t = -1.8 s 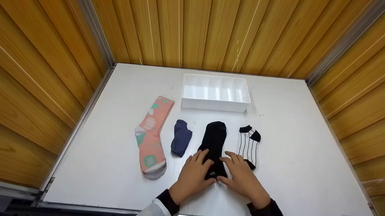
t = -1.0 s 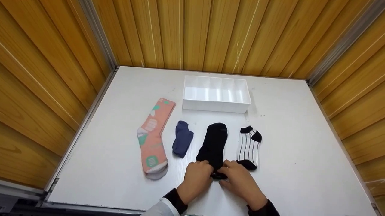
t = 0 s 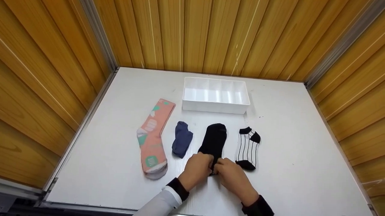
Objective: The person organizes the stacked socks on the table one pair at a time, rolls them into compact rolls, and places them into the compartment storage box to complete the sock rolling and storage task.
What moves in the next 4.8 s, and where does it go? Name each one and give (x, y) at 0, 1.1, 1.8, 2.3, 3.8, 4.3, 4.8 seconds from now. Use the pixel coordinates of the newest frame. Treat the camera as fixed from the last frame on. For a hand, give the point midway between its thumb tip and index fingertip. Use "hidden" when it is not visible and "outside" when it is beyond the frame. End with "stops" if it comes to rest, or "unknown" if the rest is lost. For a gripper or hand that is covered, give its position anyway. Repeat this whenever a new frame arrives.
right hand: (221, 174) (219, 173) (219, 171) (218, 170) (216, 168) stops

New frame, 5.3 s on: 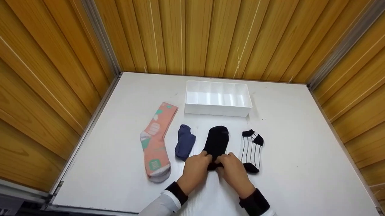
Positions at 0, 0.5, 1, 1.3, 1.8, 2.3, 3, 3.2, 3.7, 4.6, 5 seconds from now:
left hand: (210, 166) (210, 168) (210, 168) (210, 167) (212, 165) (212, 164) (211, 161) stops
right hand: (221, 168) (220, 169) (220, 166) (222, 166) (221, 166) (221, 165) (220, 163) (221, 164) (220, 161) stops

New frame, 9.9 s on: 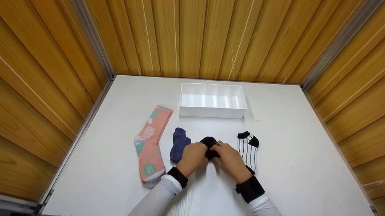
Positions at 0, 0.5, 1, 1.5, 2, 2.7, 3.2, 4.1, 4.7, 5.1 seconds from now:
left hand: (207, 157) (208, 156) (210, 156) (210, 155) (210, 154) (210, 151) (208, 149) (209, 145) (187, 101) (184, 102)
right hand: (215, 157) (213, 155) (215, 157) (215, 155) (217, 155) (217, 155) (217, 152) (212, 148) stops

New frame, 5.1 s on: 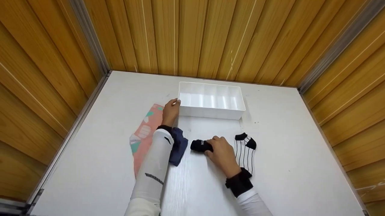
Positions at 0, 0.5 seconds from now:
black socks: (202, 146) (207, 123)
right hand: (209, 149) (212, 128)

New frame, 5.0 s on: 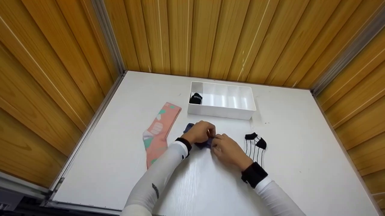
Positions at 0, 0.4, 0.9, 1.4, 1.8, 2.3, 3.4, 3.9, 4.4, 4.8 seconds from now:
navy blue socks: (202, 143) (205, 138) (211, 141) (213, 146) (212, 145) (213, 141) (213, 140) stops
left hand: (213, 138) (207, 143) (206, 149) (209, 153) (210, 153) (218, 159) (214, 157) (216, 154) (214, 156) (214, 153)
right hand: (216, 150) (216, 142) (219, 159) (217, 162) (218, 160) (221, 157) (218, 157) (218, 156) stops

